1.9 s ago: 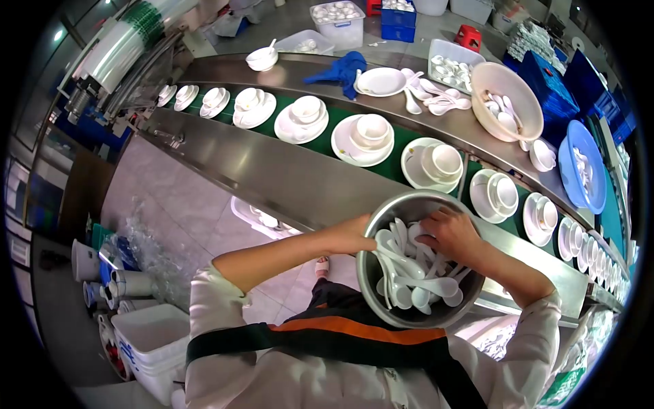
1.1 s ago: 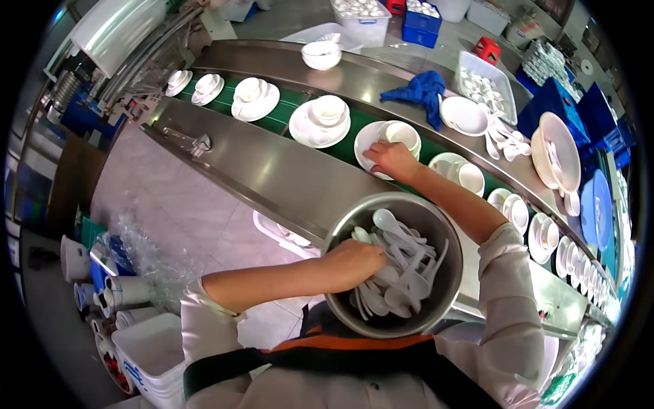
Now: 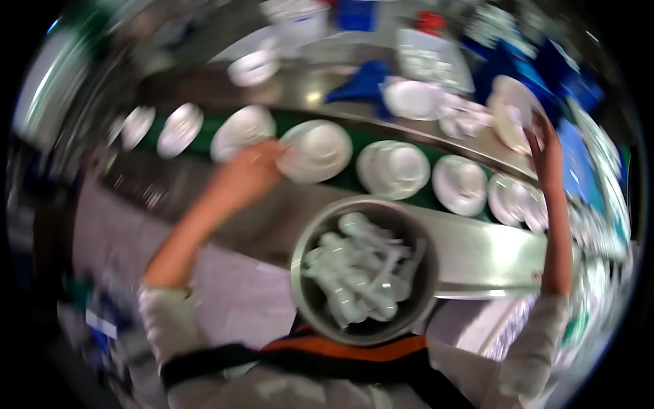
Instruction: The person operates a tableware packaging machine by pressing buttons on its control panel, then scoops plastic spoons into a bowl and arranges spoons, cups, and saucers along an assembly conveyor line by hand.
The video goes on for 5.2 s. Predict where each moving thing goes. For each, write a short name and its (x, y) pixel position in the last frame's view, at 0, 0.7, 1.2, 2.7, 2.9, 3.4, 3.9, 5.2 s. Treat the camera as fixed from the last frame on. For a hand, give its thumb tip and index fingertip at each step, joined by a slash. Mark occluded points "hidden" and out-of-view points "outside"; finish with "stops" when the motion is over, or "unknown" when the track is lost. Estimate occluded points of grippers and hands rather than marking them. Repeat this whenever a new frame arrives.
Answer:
white soup spoon: hidden (370, 230) (199, 161) (182, 220) stops
white soup spoon: hidden hidden hidden (363, 222) (363, 226) (133, 110) hidden hidden
left hand: (279, 167)/(285, 158) (212, 155)/(214, 150) (146, 135)/(148, 132) (356, 264)/(367, 257) (361, 272)/(361, 269) (131, 129)/(140, 123) (103, 126)/(110, 124) (168, 131)/(171, 131)
right hand: (528, 130)/(534, 112) (388, 243)/(384, 231) (212, 164)/(208, 157) (518, 249)/(525, 235) (493, 249)/(495, 224) (399, 251)/(387, 219) (438, 259)/(454, 255) (282, 138)/(294, 128)

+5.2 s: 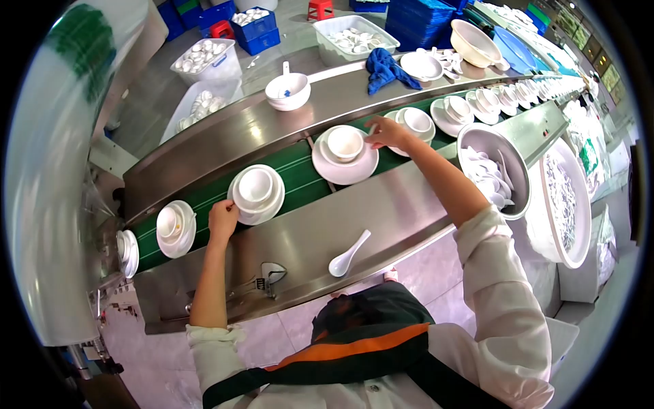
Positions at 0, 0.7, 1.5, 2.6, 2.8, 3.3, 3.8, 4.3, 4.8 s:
stainless steel bowl: (493, 172) (493, 172) (493, 172) (469, 188) (494, 173) (512, 150) stops
white soup spoon: hidden (459, 188) (353, 139) (443, 116) (443, 116) (443, 116) (443, 116) hidden hidden
white soup spoon: hidden hidden hidden hidden hidden hidden (548, 131) (465, 107) (483, 123)
left hand: (235, 205)/(235, 205) (496, 187)/(500, 169) (381, 120)/(376, 128) (476, 143)/(468, 148) (511, 128)/(503, 134) (545, 146)/(543, 138) (546, 131)/(543, 129) (474, 120)/(470, 124) (485, 119)/(478, 124)
right hand: (368, 139)/(367, 130) (497, 144)/(491, 138) (474, 117)/(469, 110) (548, 135)/(549, 133) (545, 133)/(545, 133) (543, 115)/(542, 113) (535, 125)/(533, 124) (534, 136)/(531, 129) (537, 122)/(533, 119)

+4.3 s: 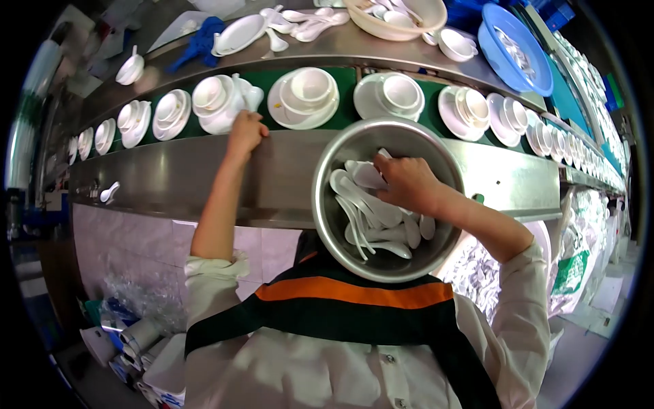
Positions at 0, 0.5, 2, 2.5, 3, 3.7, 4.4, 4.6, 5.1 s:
white soup spoon: (248, 94) (293, 122) hidden hidden hidden hidden hidden hidden hidden
white soup spoon: (380, 158) (396, 150) (297, 102) hidden hidden hidden hidden hidden hidden
white soup spoon: hidden hidden hidden hidden (479, 109) (453, 114) hidden hidden hidden
white soup spoon: hidden hidden hidden hidden hidden (419, 154) (399, 102) (403, 104) (421, 92)
left hand: (257, 114)/(260, 118) (295, 117)/(283, 121) (303, 108)/(298, 114) (353, 117)/(347, 118) (382, 118)/(372, 112) (402, 161)/(408, 162) (402, 103)/(400, 102) (405, 105)/(404, 104) (419, 97)/(417, 96)
right hand: (381, 187)/(385, 170) (392, 164)/(399, 155) (418, 115)/(420, 117) (411, 180)/(411, 166) (482, 113)/(483, 111) (440, 159)/(440, 157) (437, 111)/(434, 111) (445, 149)/(441, 150) (515, 142)/(517, 141)

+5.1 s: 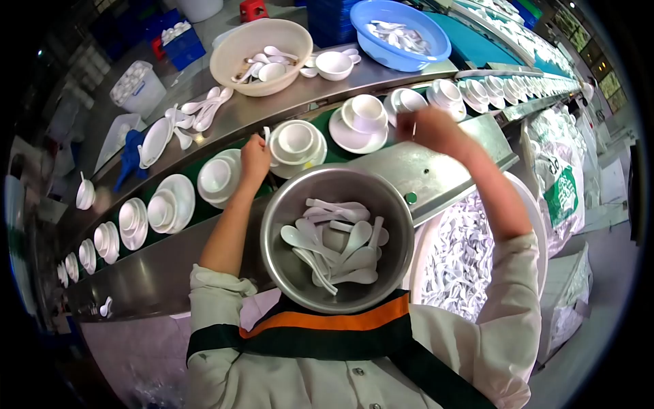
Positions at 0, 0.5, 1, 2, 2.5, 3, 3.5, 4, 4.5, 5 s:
white soup spoon: hidden (326, 206) (346, 192) (334, 152) (334, 152) hidden hidden hidden hidden hidden
white soup spoon: hidden hidden hidden hidden (396, 199) (348, 116) (335, 121) (364, 123) hidden hidden
white soup spoon: hidden hidden hidden hidden hidden hidden hidden (435, 165) (470, 107) (487, 131)
left hand: (267, 143)/(264, 145) (312, 204)/(314, 193) (348, 204)/(350, 197) (378, 215)/(380, 209) (392, 211)/(389, 209) (352, 100)/(356, 109) (351, 120)/(336, 132) (435, 177)/(427, 166) (475, 94)/(477, 107) (476, 112)/(477, 112)
right hand: (402, 135)/(405, 132) (357, 218)/(356, 209) (381, 141)/(384, 138) (402, 124)/(406, 123) (413, 211)/(398, 190) (448, 131)/(448, 129) (436, 141)/(434, 137) (472, 121)/(475, 123) (478, 113)/(469, 109) (482, 125)/(474, 117)

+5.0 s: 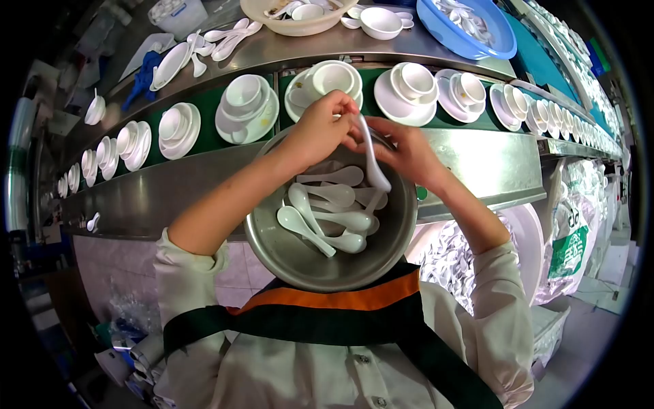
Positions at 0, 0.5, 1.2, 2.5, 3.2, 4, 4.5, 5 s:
white soup spoon: hidden (376, 231) (382, 89) (496, 104) hidden hidden hidden hidden
white soup spoon: hidden hidden hidden hidden (530, 151) (545, 158) (568, 133) (582, 154)
left hand: (357, 119)/(362, 117) (368, 235)/(376, 222) (384, 89)/(380, 90) (498, 107)/(495, 103) (477, 96)/(471, 87) (536, 163)/(534, 158) (565, 135)/(561, 134) (581, 155)/(576, 152)
right hand: (365, 147)/(362, 126) (444, 202)/(438, 195) (480, 110)/(482, 107) (554, 131)/(552, 126) (540, 148)/(540, 142) (558, 139)/(556, 132) (570, 138)/(568, 136) (580, 152)/(579, 146)

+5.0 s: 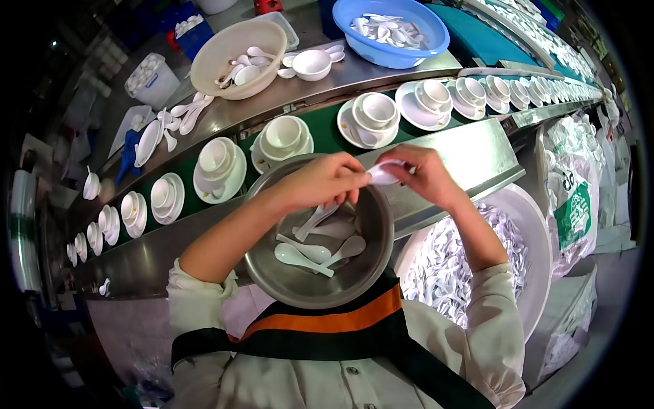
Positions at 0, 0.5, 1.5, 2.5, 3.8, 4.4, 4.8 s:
white soup spoon: (382, 174) (428, 113) hidden hidden hidden hidden hidden
white soup spoon: (317, 218) (354, 209) (434, 140) hidden hidden hidden hidden
white soup spoon: (299, 259) (299, 259) (299, 259) (495, 187) (548, 99) (539, 95) (532, 92)
white soup spoon: (347, 249) (347, 249) (347, 249) (347, 249) (538, 97) (540, 84) (536, 97)
left hand: (362, 183)/(360, 178) (364, 205)/(359, 197) (494, 121)/(482, 130) (484, 181)/(489, 169) (543, 97)/(539, 102) (545, 82)/(539, 86) (517, 83)/(509, 78)
right hand: (388, 168)/(382, 155) (439, 134)/(437, 120) (503, 124)/(497, 119) (508, 105)/(506, 102) (549, 101)/(544, 97) (545, 88)/(539, 86) (540, 95)/(538, 100)

